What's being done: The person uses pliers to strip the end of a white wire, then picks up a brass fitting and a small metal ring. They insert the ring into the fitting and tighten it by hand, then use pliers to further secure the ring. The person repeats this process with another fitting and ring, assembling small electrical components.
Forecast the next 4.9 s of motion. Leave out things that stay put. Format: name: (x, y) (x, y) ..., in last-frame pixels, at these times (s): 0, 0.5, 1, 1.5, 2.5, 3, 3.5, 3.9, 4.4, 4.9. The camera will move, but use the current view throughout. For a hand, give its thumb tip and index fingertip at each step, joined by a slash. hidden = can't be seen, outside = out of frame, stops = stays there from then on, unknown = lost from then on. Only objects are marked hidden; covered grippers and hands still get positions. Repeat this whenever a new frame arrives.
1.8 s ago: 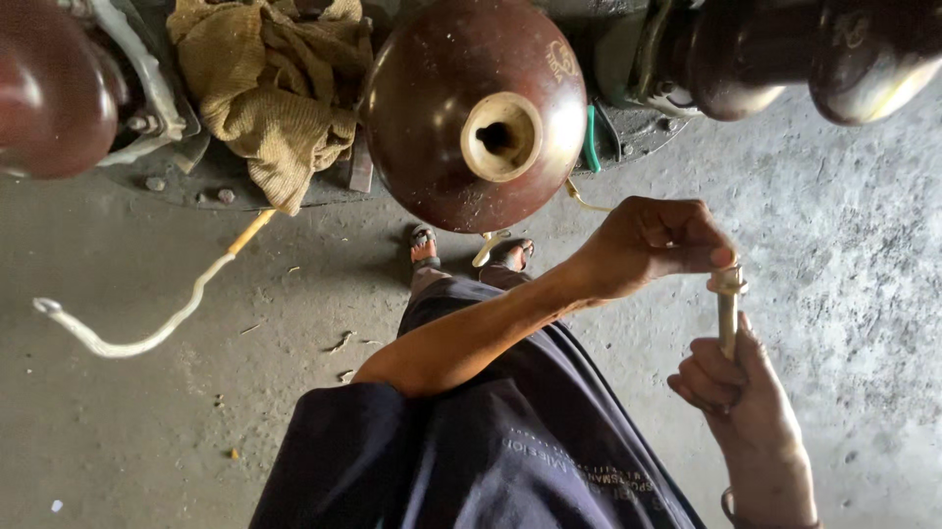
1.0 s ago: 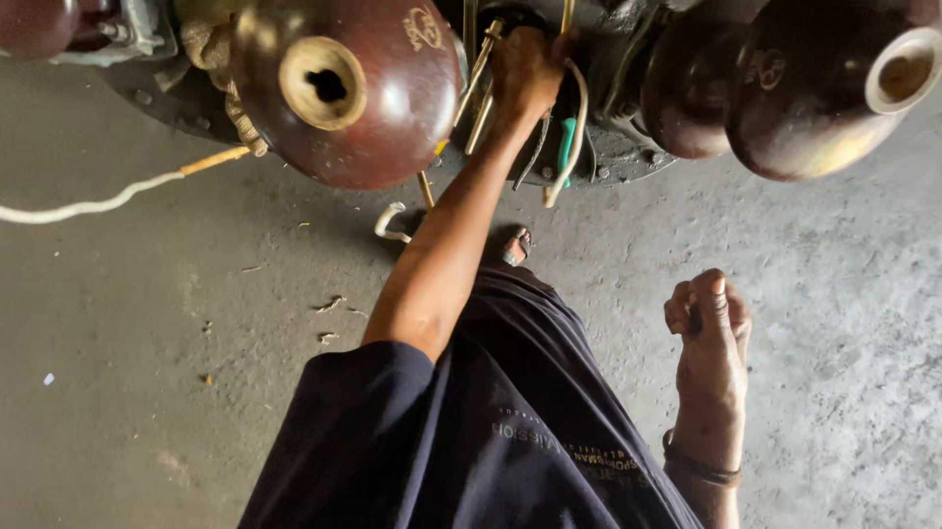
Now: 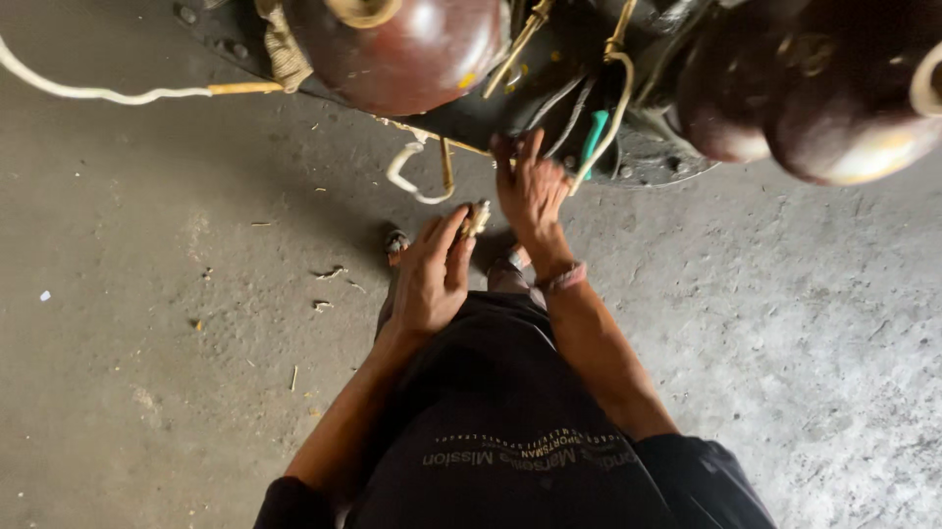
brass rod fitting with hex head: (474, 222) (367, 256) (361, 246) (370, 245) (355, 265) (366, 306) (349, 269) (376, 251) (364, 278) (365, 320)
dark steel pliers: (561, 109) (561, 109) (544, 138) (520, 194) (412, 284) (410, 309) (504, 152) stops
small metal ring: (484, 207) (367, 245) (359, 236) (376, 242) hidden hidden (333, 233) (312, 225) (305, 258) (325, 291)
left hand: (467, 235)/(464, 202) (345, 271)/(353, 245) (336, 252)/(353, 250) (369, 252)/(368, 220) (353, 272)/(341, 240) (352, 280)/(365, 303) (319, 236)/(346, 227) (296, 228)/(316, 215) (292, 258)/(311, 246) (316, 291)/(335, 284)
right hand: (499, 140)/(529, 129) (508, 132)/(564, 125) (493, 163)/(558, 156) (466, 248)/(473, 233) (408, 328)/(427, 283) (427, 334)/(439, 309) (471, 205)/(502, 198) (364, 262)/(390, 265) (358, 305)/(375, 299) (344, 345)/(361, 336)

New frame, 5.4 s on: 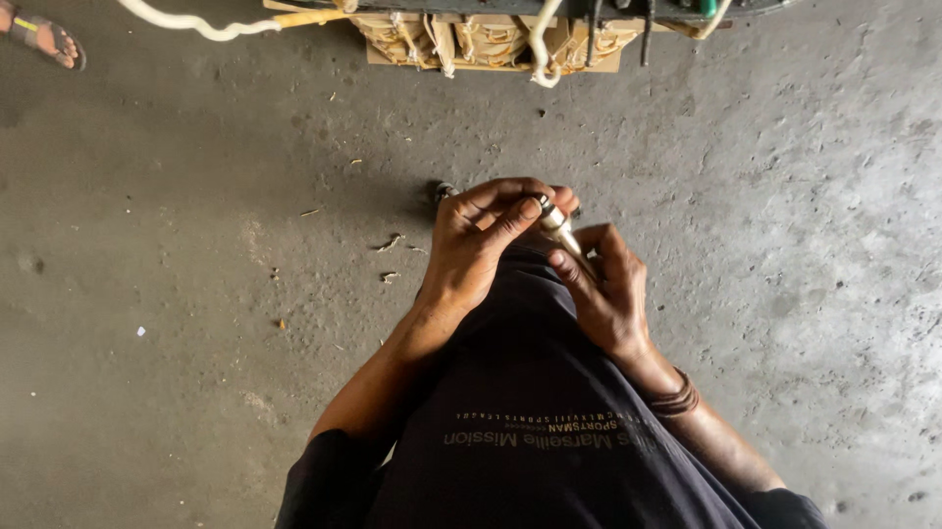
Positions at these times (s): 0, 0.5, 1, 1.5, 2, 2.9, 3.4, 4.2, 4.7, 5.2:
brass rod fitting with hex head: (565, 237) (613, 223) (671, 221) (575, 181) (611, 76) (571, 97) (589, 91) (635, 173) (630, 215) (635, 216)
small metal ring: (543, 201) (602, 192) (599, 188) (520, 190) (414, 76) (550, 71) (570, 71) (627, 93) (637, 144) (636, 172)
left hand: (536, 202)/(549, 194) (596, 198)/(607, 187) (597, 198)/(601, 181) (508, 194)/(516, 178) (409, 75)/(428, 68) (546, 50)/(562, 44) (568, 57)/(585, 58) (621, 107)/(648, 90) (627, 146)/(654, 130) (628, 164)/(657, 152)
right hand: (562, 247)/(560, 254) (627, 235)/(611, 248) (609, 240)/(628, 216) (530, 202)/(539, 190) (601, 27)/(583, 11) (547, 87)/(531, 91) (564, 83)/(553, 80) (641, 172)/(614, 164) (625, 234)/(630, 234) (624, 229)/(641, 230)

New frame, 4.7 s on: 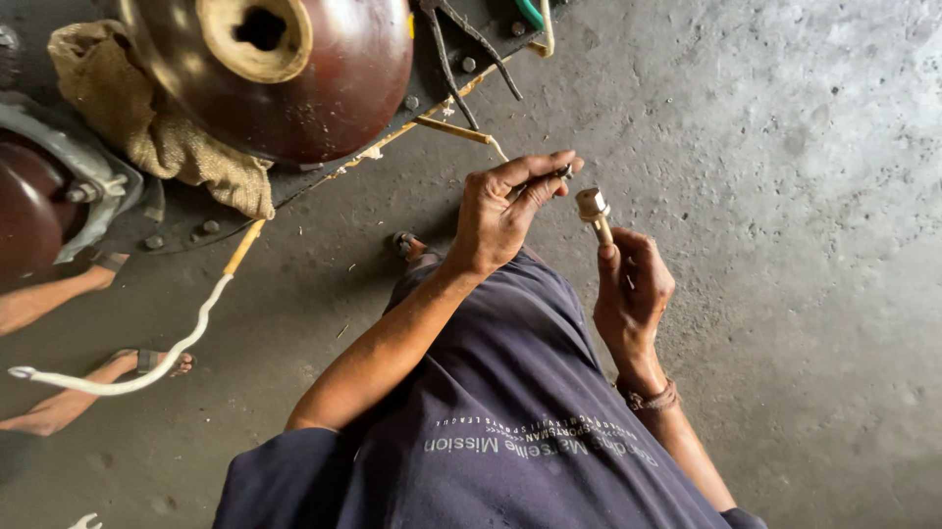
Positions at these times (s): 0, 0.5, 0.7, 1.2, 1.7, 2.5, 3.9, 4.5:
brass rod fitting with hex head: (599, 222) (603, 226) (601, 221) (603, 225) (601, 236) (576, 245) (567, 253) (565, 251)
small metal ring: (565, 172) (579, 198) (582, 197) (582, 199) (577, 210) (555, 221) (546, 217) (537, 217)
left hand: (558, 178)/(571, 153) (568, 195)/(586, 174) (567, 199)/(584, 180) (566, 201)/(582, 179) (562, 209)/(577, 189) (547, 218)/(551, 175) (535, 211)/(536, 208) (526, 211)/(528, 206)
right hand: (605, 242)/(609, 236) (601, 235)/(616, 227) (603, 232)/(611, 224) (601, 234)/(616, 225) (618, 249)/(614, 250) (597, 238)/(585, 289) (600, 287)/(589, 305) (591, 279)/(598, 303)

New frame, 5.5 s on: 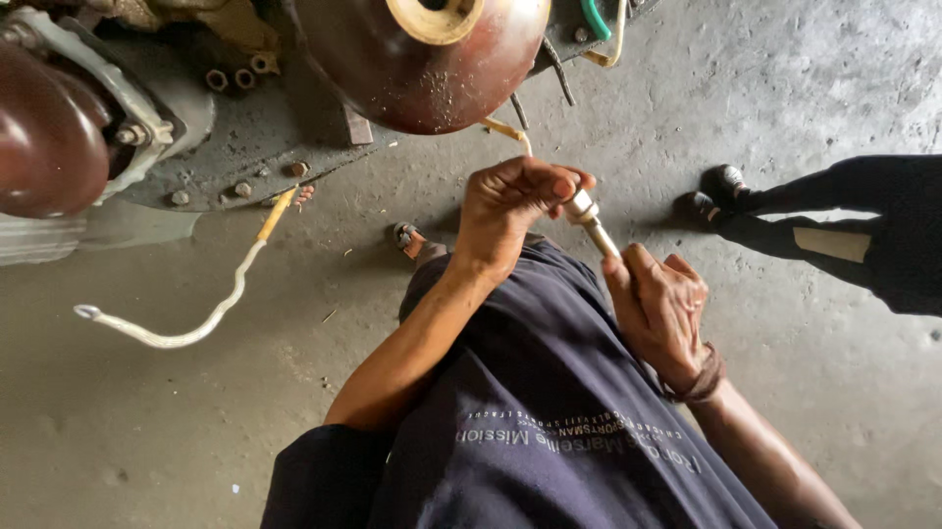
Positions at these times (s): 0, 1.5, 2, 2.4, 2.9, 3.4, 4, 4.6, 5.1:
brass rod fitting with hex head: (596, 231) (647, 178) hidden hidden hidden hidden hidden outside outside
dark steel pliers: (543, 73) (543, 73) (543, 73) (526, 34) (553, 101) (572, 110) (538, 214) (562, 13) (554, 59)
left hand: (565, 187)/(566, 188) (586, 147)/(593, 146) (516, 26)/(507, 14) (488, 131)/(475, 123) (441, 199)/(438, 189) (197, 309)/(219, 287) (478, 133)/(477, 95) (464, 61)/(444, 31) (477, 68)/(467, 45)
right hand: (620, 258)/(624, 294) (702, 186)/(701, 253) (599, 115)/(603, 115) (510, 56)/(536, 6) (537, 44)/(554, 21) (619, 75)/(595, 83) (540, 235)/(550, 215) (502, 107)/(549, 48) (550, 141)/(573, 129)

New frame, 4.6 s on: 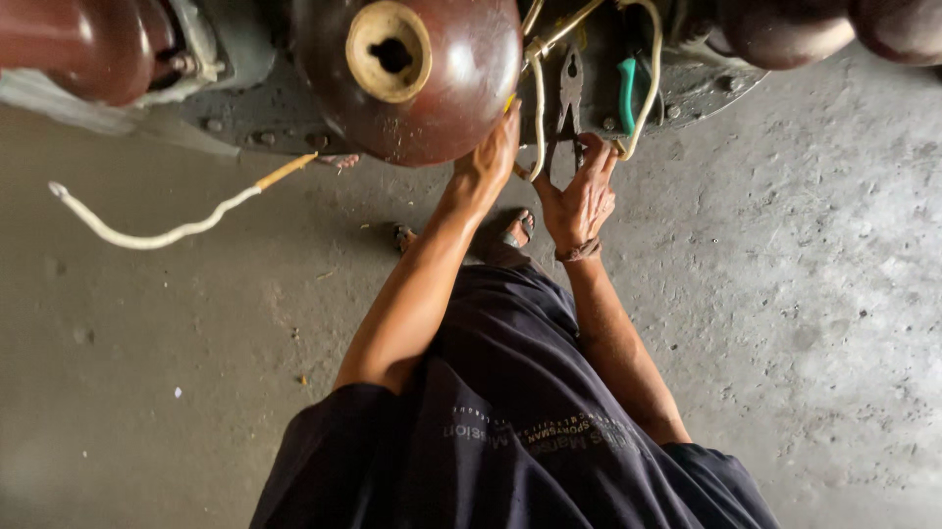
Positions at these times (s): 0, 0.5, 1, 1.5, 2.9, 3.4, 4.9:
brass rod fitting with hex head: hidden hidden (472, 199) (372, 283) (433, 282) (413, 299) (293, 314)
dark steel pliers: (568, 110) (541, 146) (541, 146) (541, 146) (505, 274) (413, 325) (386, 126)
left hand: (514, 108)/(507, 77) (519, 119)/(518, 97) (448, 256)/(436, 239) (332, 264)/(358, 249) (450, 298)/(435, 264) (426, 305)/(402, 279) (285, 307)/(305, 298)
right hand: (527, 160)/(586, 127) (556, 206)/(583, 204) (472, 203)/(470, 195) (391, 309)/(396, 329) (502, 265)/(514, 279) (469, 332)/(468, 286) (378, 140)/(427, 95)

